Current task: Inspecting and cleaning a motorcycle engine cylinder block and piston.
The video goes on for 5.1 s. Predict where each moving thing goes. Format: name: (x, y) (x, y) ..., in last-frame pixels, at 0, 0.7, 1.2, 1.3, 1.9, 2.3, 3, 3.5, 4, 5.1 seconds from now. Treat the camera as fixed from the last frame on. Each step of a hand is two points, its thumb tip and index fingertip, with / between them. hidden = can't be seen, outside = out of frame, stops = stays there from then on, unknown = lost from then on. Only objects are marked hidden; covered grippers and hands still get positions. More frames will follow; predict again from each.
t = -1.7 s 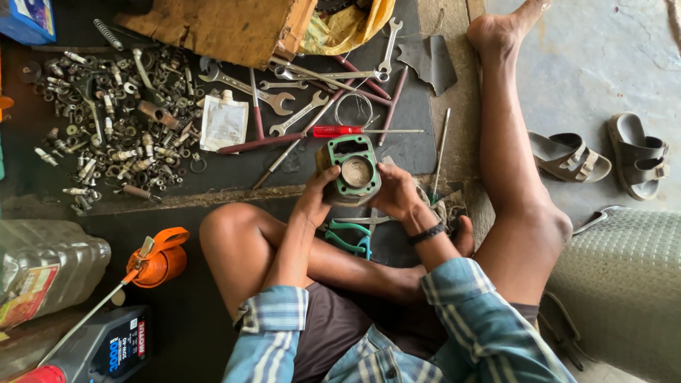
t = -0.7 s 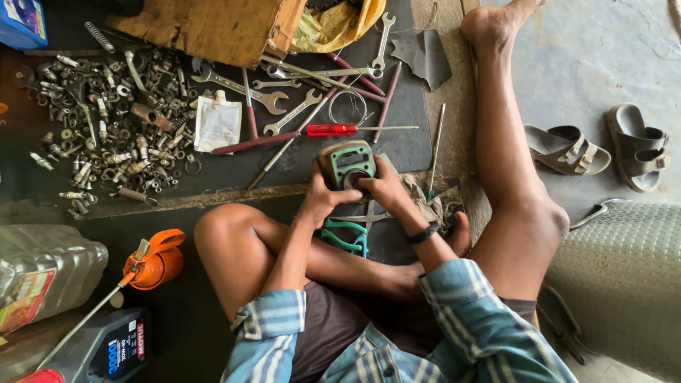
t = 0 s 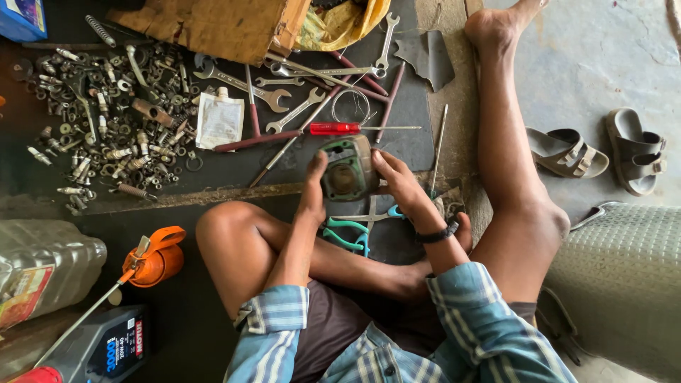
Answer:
finned engine cylinder block with green gasket: (347, 168) (329, 176) (338, 179) (338, 178) (337, 183) (330, 188) (332, 174) (337, 178) (347, 174) (352, 168)
metal piston: hidden hidden hidden hidden (368, 187) (365, 192) (412, 159) (402, 145) stops
left hand: (319, 155)/(331, 150) (292, 159)/(325, 153) (303, 160)/(335, 158) (303, 160)/(338, 159) (303, 163)/(337, 158) (306, 161)/(347, 155) (295, 162)/(306, 155) (314, 157)/(309, 162) (321, 157)/(303, 147) (315, 195)/(317, 136)
right hand: (376, 154)/(366, 152) (353, 185)/(352, 174) (359, 191)/(354, 187) (359, 194)/(355, 189) (359, 197)/(368, 193) (374, 205)/(369, 190) (415, 163)/(418, 159) (361, 164)/(363, 153) (376, 153)/(356, 163) (394, 144)/(366, 155)

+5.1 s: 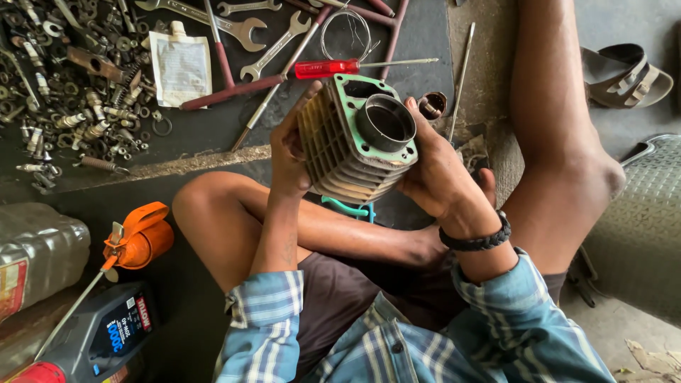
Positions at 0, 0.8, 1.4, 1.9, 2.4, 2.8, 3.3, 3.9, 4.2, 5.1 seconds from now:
finned engine cylinder block with green gasket: (358, 136) (357, 136) (337, 132) (252, 104) (258, 108) (277, 108) (259, 113) (294, 109) (306, 108) (263, 104)
left hand: (311, 176)/(310, 91) (337, 146)/(315, 87) (314, 114)/(314, 90) (245, 103)/(205, 90) (268, 101)/(212, 91) (306, 106)/(244, 86) (239, 94)/(210, 104) (328, 111)/(264, 92) (342, 115)/(281, 90) (265, 90)/(219, 91)
right hand: (413, 103)/(375, 117) (412, 102)/(372, 116) (347, 134)/(361, 93) (409, 73)/(415, 60) (380, 99)/(381, 91) (313, 162)/(310, 145) (362, 146)/(365, 134) (384, 139)/(384, 128) stops

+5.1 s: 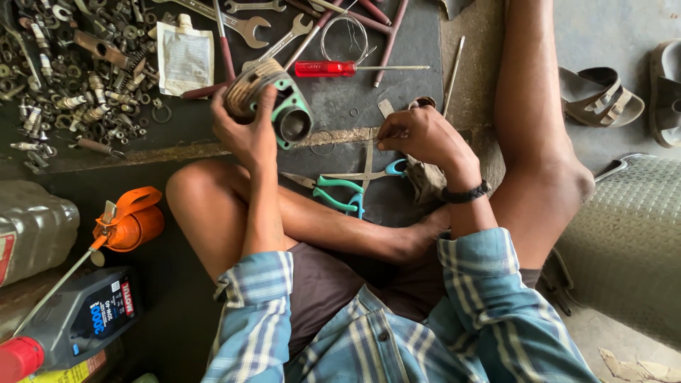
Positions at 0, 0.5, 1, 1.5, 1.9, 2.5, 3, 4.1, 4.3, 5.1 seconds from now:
finned engine cylinder block with green gasket: (270, 101) (263, 109) (264, 112) (250, 120) stops
dirty beige rag: (425, 180) (425, 180) (425, 180) (410, 149) (422, 156) (413, 140) (410, 133) (441, 162) (450, 162) (347, 152)
left hand: (272, 90)/(227, 89) (232, 87)/(222, 107) (214, 92)/(223, 101) (210, 129)/(279, 62) (375, 147)/(380, 123) (395, 182)/(382, 150) (367, 143)/(378, 145) (437, 214)/(448, 157) (438, 209)/(441, 167) (343, 128)/(345, 128)
right hand: (382, 146)/(382, 136) (385, 140)/(385, 131) (395, 129)/(398, 112) (432, 149)/(424, 140) (421, 144)/(401, 128) (418, 129)/(420, 113) (428, 123)/(469, 76) (475, 162)/(445, 142) (470, 149)/(440, 132) (397, 175)/(356, 178)

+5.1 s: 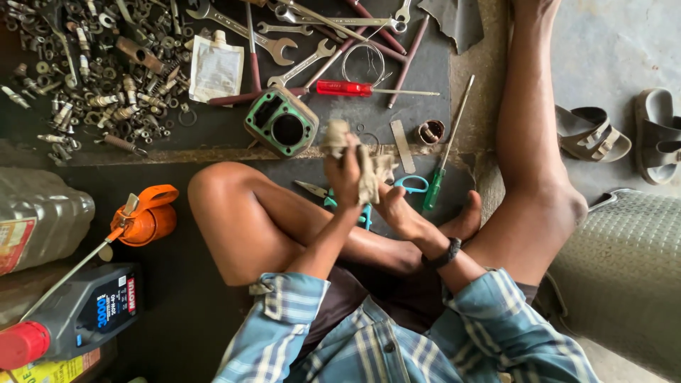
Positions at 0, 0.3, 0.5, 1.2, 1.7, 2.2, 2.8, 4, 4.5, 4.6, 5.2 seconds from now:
dirty beige rag: (358, 162) (351, 147) (385, 164) (336, 144) (367, 136) (362, 154) (359, 139) (341, 153) (384, 183) (396, 190) (368, 160)
left hand: (355, 140)/(356, 141) (327, 125)/(352, 129) (384, 150)/(391, 155) (299, 117)/(335, 125) (363, 137)/(378, 127) (343, 132)/(352, 132) (328, 136)/(348, 126) (332, 136)/(347, 130) (356, 158)/(373, 143) (368, 167)/(384, 150) (391, 160)/(385, 148)
right hand: (403, 187)/(361, 189) (439, 173)/(371, 180) (474, 147)/(410, 130) (481, 150)/(399, 118) (469, 153)/(396, 131) (456, 160)/(377, 142) (473, 145)/(402, 124) (503, 151)/(433, 110) (504, 150)/(434, 105) (500, 151)/(431, 104) (420, 151)/(408, 140)

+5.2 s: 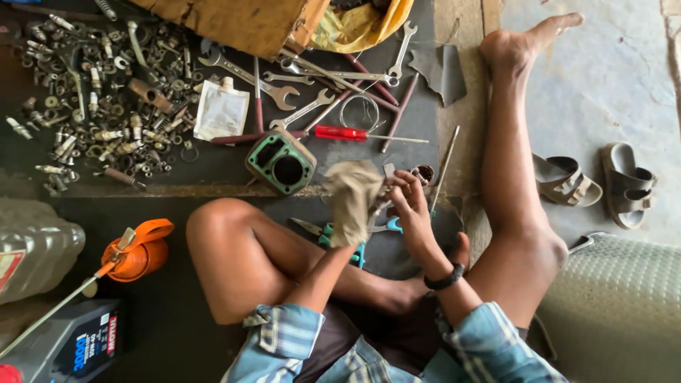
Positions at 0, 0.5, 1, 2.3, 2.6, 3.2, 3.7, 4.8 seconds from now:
dirty beige rag: (353, 198) (372, 220) (381, 246) (400, 256) (379, 246) (401, 292) (400, 276) (403, 282)
left hand: (375, 198)/(369, 187) (363, 203)/(374, 196) (393, 220)/(406, 207) (406, 202)/(398, 196) (371, 178)/(373, 178) (401, 202)/(425, 192) (403, 208)/(424, 201) (346, 192)/(340, 175)
right hand: (401, 191)/(390, 180) (370, 218)/(365, 200) (397, 203)/(408, 182) (399, 210)/(391, 203) (386, 216)/(379, 205) (439, 171)/(441, 160) (436, 175)/(419, 193) (436, 165)/(440, 167)

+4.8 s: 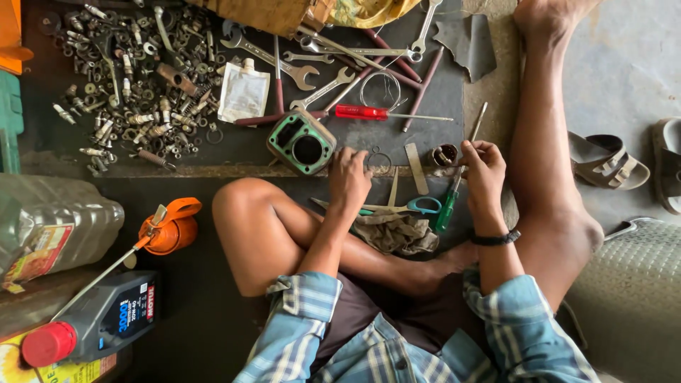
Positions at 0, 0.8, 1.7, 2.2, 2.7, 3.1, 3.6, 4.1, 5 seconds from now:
metal piston: (444, 155) (444, 155) (444, 155) (444, 155) (444, 155) (444, 155) (444, 155) (444, 155) (376, 125)
blue-handled scissors: (390, 210) (390, 210) (394, 210) (403, 189) (413, 157) (399, 151) (493, 147) (536, 142) (511, 141)
thin metal piston ring: (353, 166) (368, 154) (367, 154) (367, 154) (367, 154) (367, 154) (367, 154) (367, 154) hidden
left hand: (371, 170)/(365, 153) (373, 165)/(370, 163) (395, 195)/(378, 193) (409, 172)/(391, 169) (420, 179)/(417, 174) (399, 164)/(401, 157) (406, 171)/(417, 184) (425, 183)/(420, 168) (375, 129)/(381, 113)
right hand: (465, 144)/(470, 146) (442, 160)/(441, 158) (410, 191)/(426, 178) (410, 188)/(416, 179) (428, 162)/(428, 166) (450, 148)/(447, 140) (467, 148)/(470, 143) (494, 137)/(512, 131) (459, 147)/(487, 118)

